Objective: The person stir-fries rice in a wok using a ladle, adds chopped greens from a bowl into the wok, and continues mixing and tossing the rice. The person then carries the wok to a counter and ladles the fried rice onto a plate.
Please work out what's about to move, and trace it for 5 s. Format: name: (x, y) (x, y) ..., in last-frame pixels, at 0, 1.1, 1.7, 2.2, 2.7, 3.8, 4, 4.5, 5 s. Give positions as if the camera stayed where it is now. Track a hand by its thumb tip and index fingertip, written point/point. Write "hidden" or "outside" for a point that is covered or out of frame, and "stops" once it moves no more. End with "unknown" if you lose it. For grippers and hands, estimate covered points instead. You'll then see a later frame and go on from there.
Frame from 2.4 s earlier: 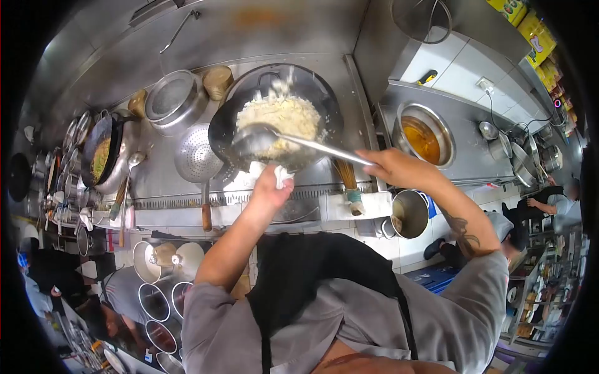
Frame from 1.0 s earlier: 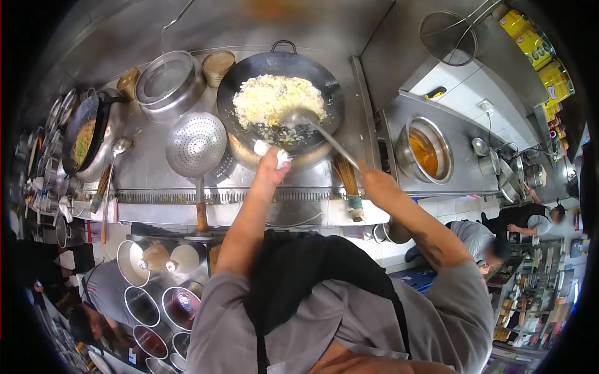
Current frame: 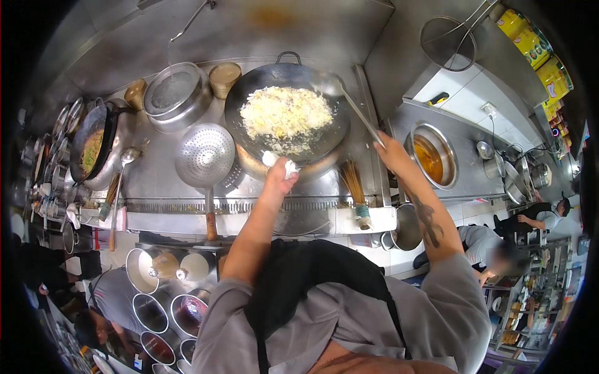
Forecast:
black wok with rice: (287, 114) (301, 147) (297, 142) (291, 116) (289, 115) (289, 113) (293, 127) (302, 134) (301, 128)
steel ladle with wooden handle: (360, 115) (349, 144) (343, 142) (342, 118) (335, 133) (333, 152) (338, 151) (343, 137) (351, 150)
white cloth: (283, 165) (298, 224) (295, 214) (284, 165) (285, 165) (284, 165) (291, 180) (297, 204) (292, 185)
left hand: (287, 157)/(288, 158) (311, 209)/(308, 205) (294, 199)/(299, 201) (289, 156)/(288, 157) (289, 156)/(289, 157) (288, 157)/(289, 158) (293, 165)/(297, 166) (302, 193)/(304, 194) (294, 181)/(299, 183)
right hand: (374, 144)/(376, 133) (379, 174)/(376, 157) (383, 172)/(375, 153) (365, 139)/(365, 133) (363, 165)/(358, 147) (358, 178)/(353, 161) (373, 175)/(367, 162) (376, 162)/(369, 147) (389, 179)/(380, 161)

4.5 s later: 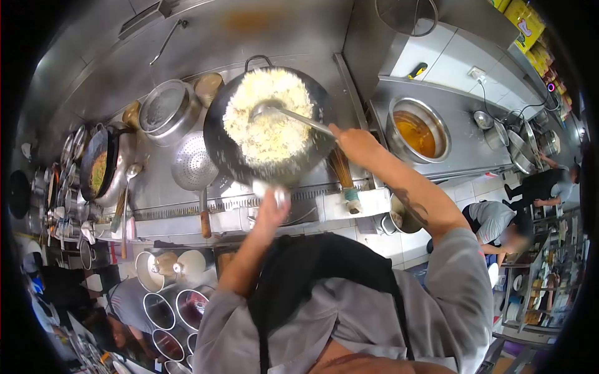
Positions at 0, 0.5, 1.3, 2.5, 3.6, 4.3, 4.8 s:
black wok with rice: (270, 126) (268, 120) (261, 110) (269, 128) (259, 120) (265, 122) (263, 115)
steel ladle with wooden handle: (307, 122) (315, 132) (268, 128) (307, 125) (300, 132) (304, 142) (318, 105)
white cloth: (273, 193) (267, 175) (259, 157) (272, 195) (265, 165) (265, 175) (258, 161)
left hand: (277, 182)/(279, 182) (268, 171)/(273, 172) (263, 147)/(263, 149) (273, 185)/(276, 185) (264, 156)/(268, 157) (267, 163)/(271, 160) (261, 156)/(264, 158)
right hand: (345, 141)/(336, 127) (359, 155)/(347, 139) (298, 146)/(291, 132) (349, 149)/(345, 135) (341, 153)/(334, 139) (359, 164)/(349, 145) (359, 128)/(355, 111)

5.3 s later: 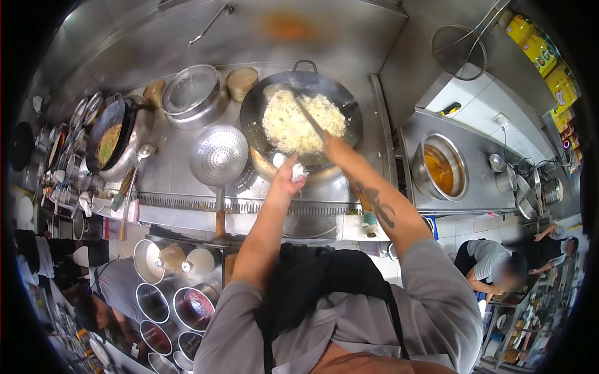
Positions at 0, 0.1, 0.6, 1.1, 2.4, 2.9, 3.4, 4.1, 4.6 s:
black wok with rice: (301, 120) (301, 120) (310, 133) (312, 135) (302, 118) (305, 133) (319, 136) (303, 123) (302, 116)
steel ladle with wooden handle: (313, 122) (308, 142) (361, 168) (362, 174) (328, 116) (353, 146) (351, 161) (365, 140) (346, 82)
white cloth: (292, 167) (292, 167) (298, 178) (301, 190) (296, 168) (307, 194) (308, 187) (292, 170) (292, 175)
left hand: (297, 157)/(298, 159) (298, 158)/(297, 160) (304, 176)/(308, 177) (304, 174)/(308, 176) (300, 162)/(301, 162) (309, 180)/(311, 179) (320, 196)/(320, 187) (296, 162)/(298, 164) (287, 164)/(293, 167)
right hand: (327, 144)/(327, 133) (330, 168)/(327, 151) (394, 192)/(387, 178) (407, 203)/(400, 184) (336, 138)/(337, 132) (389, 170)/(384, 158) (387, 187)/(381, 172) (383, 177)/(378, 163) (369, 48)/(370, 56)

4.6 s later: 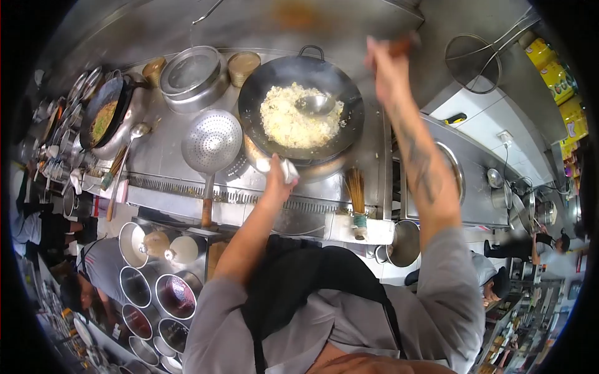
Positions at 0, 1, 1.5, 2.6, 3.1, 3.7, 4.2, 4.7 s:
black wok with rice: (300, 109) (300, 113) (300, 113) (300, 113) (300, 111) (297, 123) (305, 129) (298, 134)
steel ladle with wooden handle: (351, 79) (320, 79) (357, 102) (290, 86) (319, 81) (329, 91) (343, 92) (356, 86)
white cloth: (285, 169) (232, 308) (229, 305) (229, 295) (289, 166) (292, 176) (286, 185) (286, 204)
left hand: (280, 157)/(286, 161) (241, 306)/(238, 305) (239, 301)/(235, 299) (238, 292)/(235, 289) (278, 150)/(292, 156) (293, 166)/(298, 167) (298, 191)/(298, 187) (292, 192)/(295, 189)
right hand: (381, 46)/(381, 54) (327, 46)/(330, 51) (369, 68)/(376, 74) (262, 49)/(272, 56) (326, 44)/(330, 51) (353, 39)/(353, 46) (388, 9)/(394, 23) (392, 27)/(393, 42)

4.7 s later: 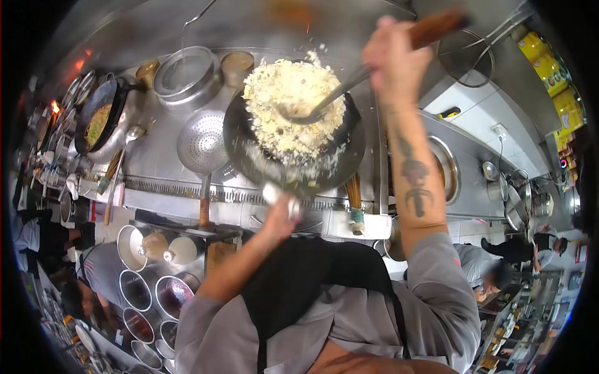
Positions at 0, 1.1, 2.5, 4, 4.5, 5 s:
black wok with rice: (294, 131) (285, 108) (292, 117) (293, 112) (288, 110) (290, 107)
steel ladle with wooden handle: (351, 82) (281, 73) (331, 90) (313, 84) (278, 64) (315, 73)
white cloth: (284, 201) (282, 158) (285, 166) (283, 159) stops
left hand: (289, 189)/(292, 186) (288, 153)/(288, 153) (292, 165)/(294, 164) (287, 151)/(289, 152) stops
right hand: (386, 23)/(387, 38) (262, 34)/(274, 40) (354, 49)/(360, 53) (328, 39)/(335, 45) (269, 17)/(276, 24) (300, 32)/(304, 38)

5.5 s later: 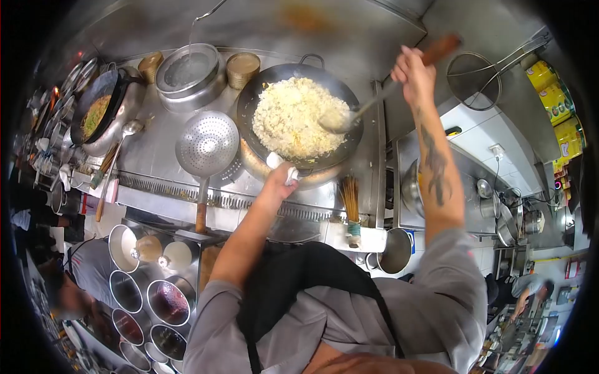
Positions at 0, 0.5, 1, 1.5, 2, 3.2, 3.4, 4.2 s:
black wok with rice: (299, 118) (301, 119) (301, 134) (301, 121) (294, 118) (300, 115) (302, 116) (301, 151)
steel ladle with wooden handle: (382, 94) (330, 97) (345, 106) (383, 82) (310, 84) (378, 92) (348, 100) (361, 94)
white cloth: (285, 168) (285, 169) (292, 183) (285, 169) (286, 168) (286, 169) (287, 170) (283, 224)
left hand: (292, 163)/(292, 164) (291, 163)/(291, 164) (300, 185)/(302, 183) (291, 164)/(293, 165) (291, 164)/(293, 164) (294, 162)/(293, 163) (294, 164)/(294, 164) (291, 207)/(295, 209)
right hand: (393, 54)/(398, 64) (339, 57)/(345, 64) (380, 42)/(379, 51) (433, 25)/(430, 41) (305, 46)/(309, 52) (398, 55)/(401, 66) (366, 68)/(368, 75) (391, 28)/(392, 40)

